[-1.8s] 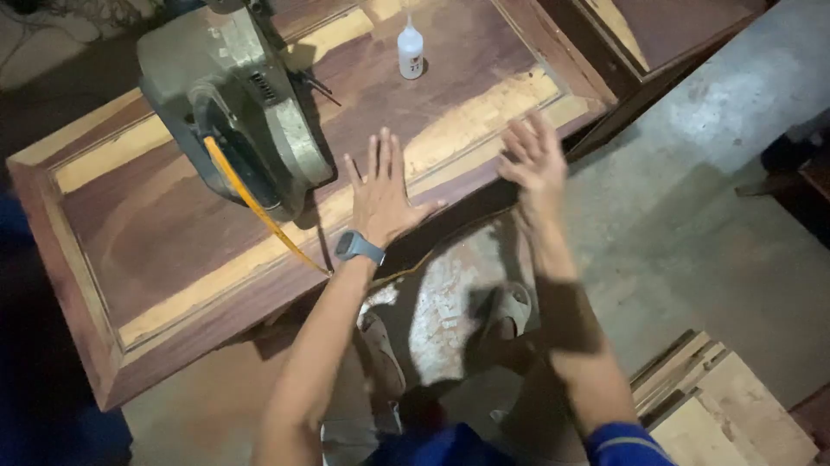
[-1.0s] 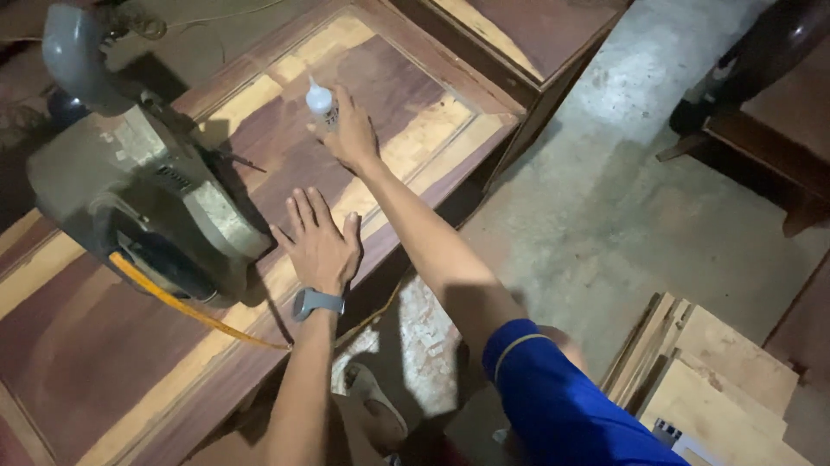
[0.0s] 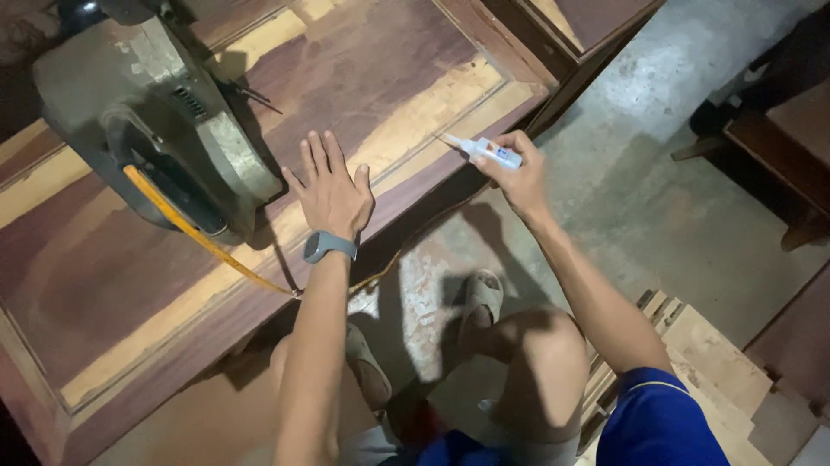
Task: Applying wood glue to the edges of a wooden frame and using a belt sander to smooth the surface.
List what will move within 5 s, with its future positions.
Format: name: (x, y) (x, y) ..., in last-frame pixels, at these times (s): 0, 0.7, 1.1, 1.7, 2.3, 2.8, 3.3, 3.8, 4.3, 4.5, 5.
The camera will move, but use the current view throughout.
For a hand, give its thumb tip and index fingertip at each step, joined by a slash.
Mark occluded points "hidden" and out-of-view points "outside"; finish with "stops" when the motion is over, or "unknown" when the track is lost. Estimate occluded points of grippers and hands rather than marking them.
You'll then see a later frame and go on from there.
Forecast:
small white glue bottle: (495, 154) (492, 146) (490, 142) (488, 140) (507, 135) (573, 138) (581, 142) (584, 145) (590, 144) stops
left hand: (365, 165)/(329, 134) (368, 165)/(330, 133) (367, 165)/(330, 133) (369, 165)/(330, 133) (371, 163)/(332, 129) (452, 109)/(430, 77) (503, 110)/(470, 59) (530, 117)/(492, 58) (527, 130)/(522, 62) (530, 124)/(520, 52) (532, 114)/(533, 70)
right hand: (473, 157)/(492, 145) (469, 146)/(488, 146) (467, 144)/(486, 142) (466, 139)/(485, 139) (502, 132)/(507, 131) (570, 138)/(573, 139) (577, 146)/(582, 143) (578, 151)/(583, 146) (586, 148)/(589, 144) stops

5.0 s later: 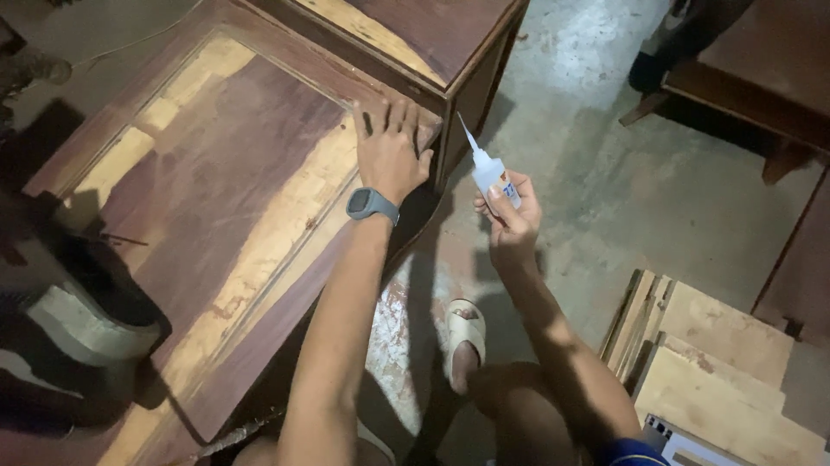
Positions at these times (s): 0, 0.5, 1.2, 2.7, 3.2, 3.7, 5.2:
small white glue bottle: (494, 181) (491, 183) (491, 182) (496, 178) (499, 179) (503, 174) (450, 136)
left hand: (432, 152)/(415, 108) (430, 153)/(437, 114) (433, 151)/(422, 112) (431, 166)/(442, 113) (442, 171)/(449, 120) (424, 170)/(406, 114) (393, 221)/(370, 150)
right hand: (493, 188)/(500, 177) (489, 188)/(496, 177) (488, 189)/(496, 177) (491, 180)/(500, 175) (495, 181)/(507, 174) (496, 175)/(509, 169) (434, 130)/(455, 136)

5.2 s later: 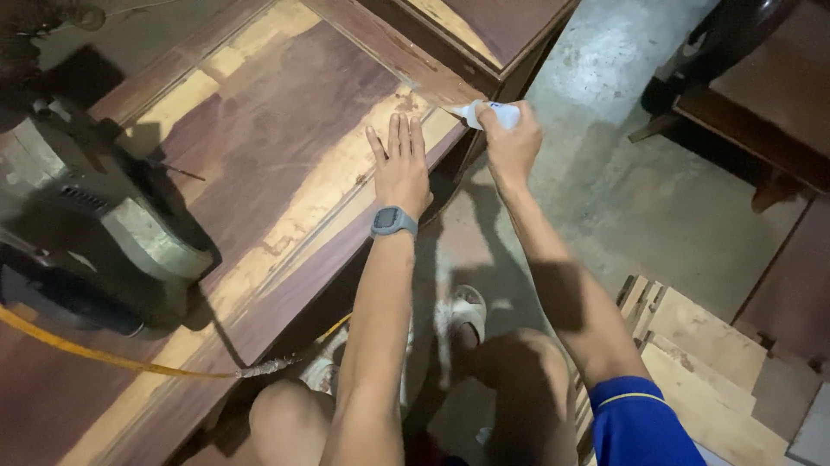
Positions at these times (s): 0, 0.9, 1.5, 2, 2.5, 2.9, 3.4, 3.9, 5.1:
small white glue bottle: (494, 115) (503, 111) (515, 107) (527, 108) (539, 108) (554, 117) (565, 220) (569, 218) (541, 212)
left hand: (425, 192)/(415, 122) (423, 192)/(415, 124) (425, 193)/(415, 123) (419, 175)/(416, 121) (419, 177)/(416, 119) (418, 182)/(415, 121) (428, 180)/(414, 119) (443, 125)/(441, 88) (441, 87)/(430, 75)
right hand: (481, 107)/(498, 116) (486, 102)/(503, 113) (498, 97)/(520, 111) (514, 98)/(526, 109) (524, 98)/(537, 109) (547, 104)/(554, 118) (569, 217)/(569, 211) (561, 218)/(574, 213) (546, 218)/(549, 212)

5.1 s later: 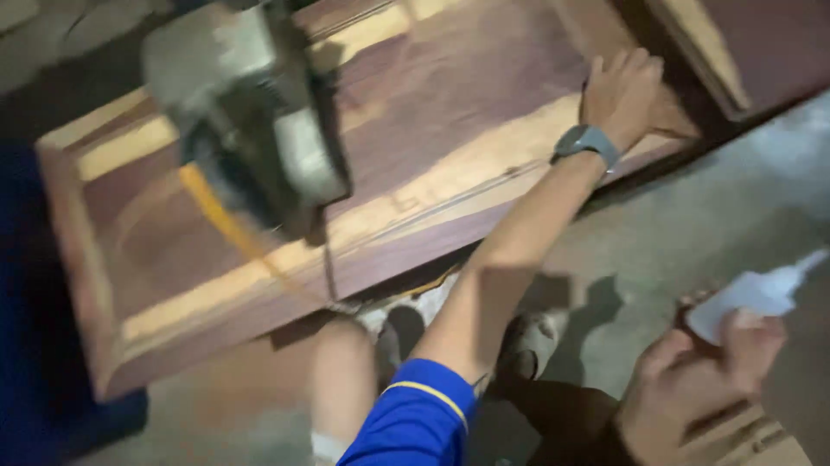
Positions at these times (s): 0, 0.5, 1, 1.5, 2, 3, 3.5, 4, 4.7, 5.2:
small white glue bottle: (739, 306) (680, 272) (635, 246) (594, 239) (542, 176) (498, 141) (513, 121) (523, 128) (504, 129) (499, 139)
left hand: (660, 104)/(653, 85) (399, 283)/(399, 280) (131, 362)/(134, 364) (137, 266)/(136, 263) (81, 202)/(15, 179) (129, 297)/(132, 293) (232, 297)/(232, 298) (145, 238)/(135, 218) (100, 165)/(80, 147) (172, 142)/(159, 134)

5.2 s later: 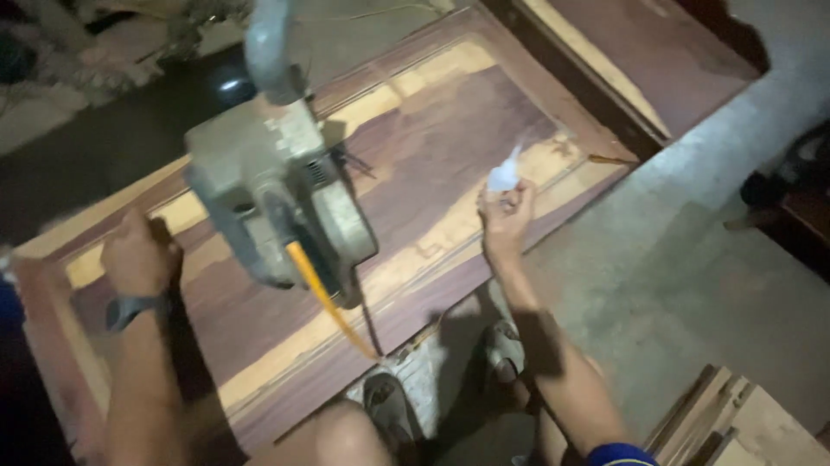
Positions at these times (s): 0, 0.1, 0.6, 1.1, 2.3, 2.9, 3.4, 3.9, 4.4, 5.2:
small white glue bottle: (503, 183) (493, 180) (489, 186) (483, 189) (481, 65) (481, 63) (490, 95) (493, 91) (487, 91) (484, 91)
grey-green belt sander with orange cord: (279, 197) (279, 197) (279, 197) (279, 197) (279, 197) (300, 178) (305, 296) (286, 252) stops
left hand: (163, 233)/(150, 228) (161, 229)/(151, 232) (184, 239)/(171, 237) (223, 307)/(218, 293) (152, 112)/(152, 110) (231, 83)/(233, 82) (131, 272)/(119, 271) (287, 107)/(284, 113) (377, 107)/(372, 108) (368, 96)/(362, 104)
right hand: (487, 187)/(505, 184) (480, 188)/(497, 181) (477, 191)/(494, 179) (466, 197)/(492, 184) (462, 74)/(497, 50) (467, 67)/(484, 51) (467, 98)/(489, 76) (474, 97)/(496, 69) (458, 97)/(492, 79) (469, 100)/(492, 76)

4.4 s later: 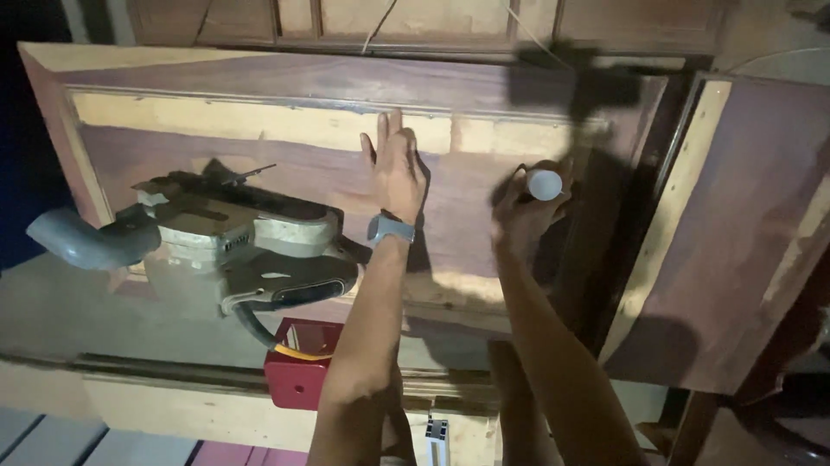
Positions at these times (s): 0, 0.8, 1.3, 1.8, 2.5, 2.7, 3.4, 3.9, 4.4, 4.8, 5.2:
small white glue bottle: (543, 185) (541, 183) (540, 188) (540, 185) (540, 180) (540, 182) (541, 179) (545, 182) (529, 184) (562, 276) (674, 320)
left hand: (408, 140)/(407, 129) (413, 112)/(401, 115) (438, 149)/(413, 108) (447, 146)/(424, 102) (443, 146)/(424, 104) (444, 139)/(427, 95) (444, 145)/(410, 103) (481, 152)/(475, 100) (460, 129)/(414, 92) (488, 133)/(450, 94) (613, 202)/(619, 150)
right hand: (515, 163)/(566, 172) (520, 177)/(567, 173) (521, 188)/(563, 184) (517, 185)/(561, 181) (518, 169)/(567, 157) (519, 170)/(567, 159) (521, 171)/(569, 159) (523, 172)/(570, 161) (508, 172)/(550, 166) (532, 280)/(551, 269) (642, 307)/(685, 303)

